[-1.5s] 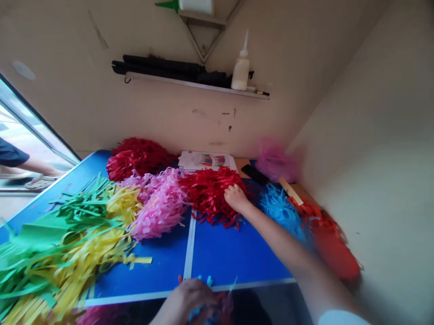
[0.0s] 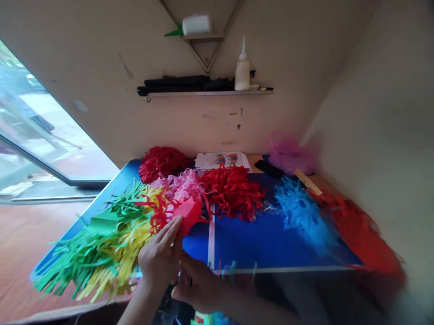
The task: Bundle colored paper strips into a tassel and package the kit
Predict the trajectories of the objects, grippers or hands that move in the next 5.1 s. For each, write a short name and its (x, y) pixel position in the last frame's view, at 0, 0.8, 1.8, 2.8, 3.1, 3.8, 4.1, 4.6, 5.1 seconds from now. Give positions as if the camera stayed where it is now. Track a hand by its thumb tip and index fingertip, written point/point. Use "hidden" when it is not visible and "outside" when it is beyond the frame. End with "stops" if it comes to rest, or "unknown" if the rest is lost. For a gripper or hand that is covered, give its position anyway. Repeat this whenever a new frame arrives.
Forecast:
red fringed paper sheet (tassel): (180, 215) (255, 238) (236, 238) (234, 237) (232, 236) (230, 234) (230, 234) (233, 231) (231, 229)
left hand: (179, 229)/(183, 217) (236, 250)/(245, 244) (226, 260)/(229, 246) (228, 246)/(232, 245) (223, 236)/(221, 243) (220, 230)/(218, 234) (220, 231)/(218, 233) (226, 243)/(229, 241) (224, 236)/(228, 237)
right hand: (167, 303)/(166, 261) (296, 238)/(297, 233) (273, 228)/(276, 221) (246, 251)/(242, 243) (241, 232)/(243, 238) (238, 228)/(242, 232) (237, 227)/(242, 230) (241, 237)/(239, 238) (240, 239)/(238, 230)

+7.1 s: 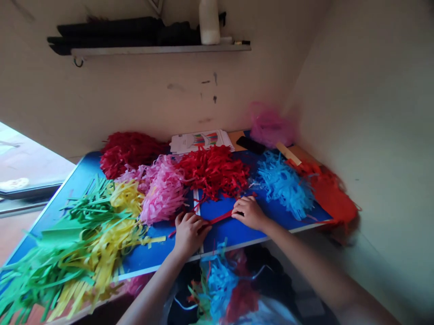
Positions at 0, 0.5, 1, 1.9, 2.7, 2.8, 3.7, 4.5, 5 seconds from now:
red fringed paper sheet (tassel): (220, 218) (219, 218) (218, 217) (219, 219) (221, 230) (224, 237) (226, 255) (206, 255) (209, 264)
left hand: (209, 223)/(209, 225) (209, 220)/(210, 221) (213, 219)/(215, 220) (210, 219)/(210, 221) (210, 230)/(220, 229) (212, 237)/(222, 235) (217, 239)/(223, 235) (198, 225)/(201, 227) (210, 235)/(213, 237)
right hand: (231, 213)/(233, 215) (229, 210)/(233, 211) (223, 215)/(223, 216) (229, 213)/(232, 215) (223, 228)/(222, 233) (221, 234)/(221, 241) (221, 240)/(224, 237) (251, 190)/(248, 189) (214, 235)/(215, 231)

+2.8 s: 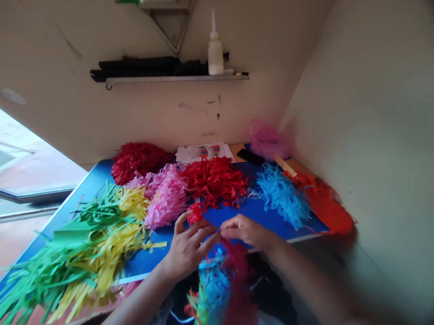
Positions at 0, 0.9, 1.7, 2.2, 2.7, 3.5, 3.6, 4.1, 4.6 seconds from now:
red fringed paper sheet (tassel): (222, 238) (224, 254) (205, 257) (208, 266) (210, 267) (211, 266) (211, 266) (211, 256) (212, 256)
left hand: (212, 238)/(221, 237) (216, 241)/(222, 236) (200, 228)/(202, 230) (210, 238)/(212, 240) (213, 242)/(215, 245) (210, 245)/(211, 244) (211, 245)/(212, 244) (213, 246)/(215, 243) (215, 246)/(215, 247)
right hand: (220, 234)/(220, 243) (220, 239)/(222, 238) (250, 199)/(247, 198) (213, 238)/(215, 234) (217, 240)/(216, 238) (218, 242)/(217, 240) (218, 242)/(216, 240) (220, 240)/(218, 240) (220, 242)/(222, 239)

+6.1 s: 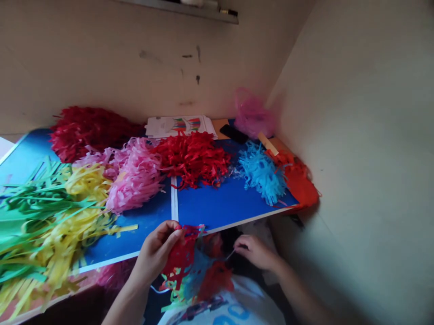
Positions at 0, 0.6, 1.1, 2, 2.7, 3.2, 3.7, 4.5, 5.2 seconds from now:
red fringed paper sheet (tassel): (180, 253) (184, 275) (187, 273) (171, 263) (193, 271) (166, 280) stops
thin white ribbon: (232, 253) (231, 227) (238, 228) (180, 231) (207, 249) (203, 252) (199, 255) stops
left hand: (179, 230)/(176, 234) (196, 247)/(189, 252) (195, 247)/(189, 254) (172, 235)/(172, 231) (194, 243)/(192, 242) (134, 197)/(142, 198) (134, 197)/(131, 193) (77, 188)/(71, 180) (110, 164)/(109, 164)
right hand: (237, 249)/(235, 252) (286, 197)/(281, 194) (345, 156)/(334, 157) (187, 236)/(180, 245) (194, 228)/(195, 234) unknown

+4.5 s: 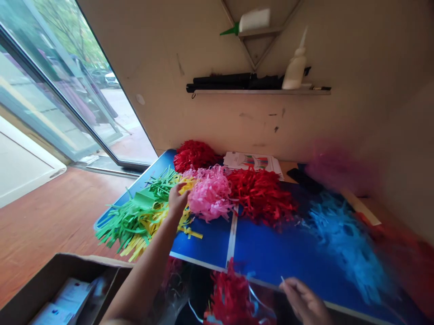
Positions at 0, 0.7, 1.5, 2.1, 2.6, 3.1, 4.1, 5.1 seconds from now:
pink paper tassel: hidden (208, 187) (238, 279) (254, 286) (255, 285) (250, 284) (260, 298) (252, 292)
thin white ribbon: (259, 298) (259, 295) (259, 293) (272, 296) (264, 301) (263, 304) (265, 311) (189, 313)
left hand: (188, 188)/(186, 182) (205, 178)/(203, 177) (262, 252)/(260, 265) (264, 254)/(261, 258) (259, 261)/(264, 262) (260, 266)/(263, 269) (268, 279)/(268, 279) (183, 207)/(182, 203)
right hand: (283, 282)/(280, 292) (277, 283)/(275, 295) (268, 251)/(265, 247) (269, 254)/(264, 253) (267, 258)/(263, 258) (266, 260)/(264, 265) (270, 266)/(265, 271) (249, 293)/(235, 286)

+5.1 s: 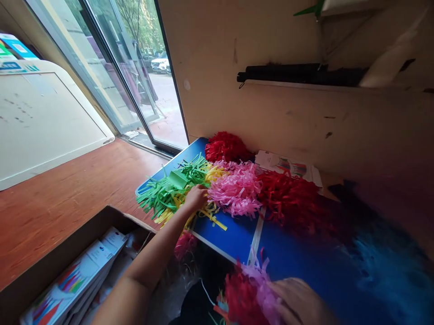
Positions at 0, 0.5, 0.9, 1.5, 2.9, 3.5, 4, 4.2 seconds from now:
yellow fringed paper sheet: (193, 204) (194, 203) (196, 196) (194, 192) (293, 252) (292, 253) (288, 251) (287, 251)
left hand: (210, 194)/(210, 190) (198, 181)/(198, 183) (196, 179)/(195, 176) (188, 167)/(191, 164) (281, 262)/(287, 263) (285, 258)/(284, 247) (281, 238)/(274, 240) (280, 236)/(273, 239)
right hand: (278, 301)/(264, 288) (242, 271)/(232, 263) (197, 210)/(198, 193) (195, 205)/(200, 192) (297, 282)/(289, 271) (300, 258)/(296, 263) (301, 252)/(301, 259) (301, 252)/(302, 259)

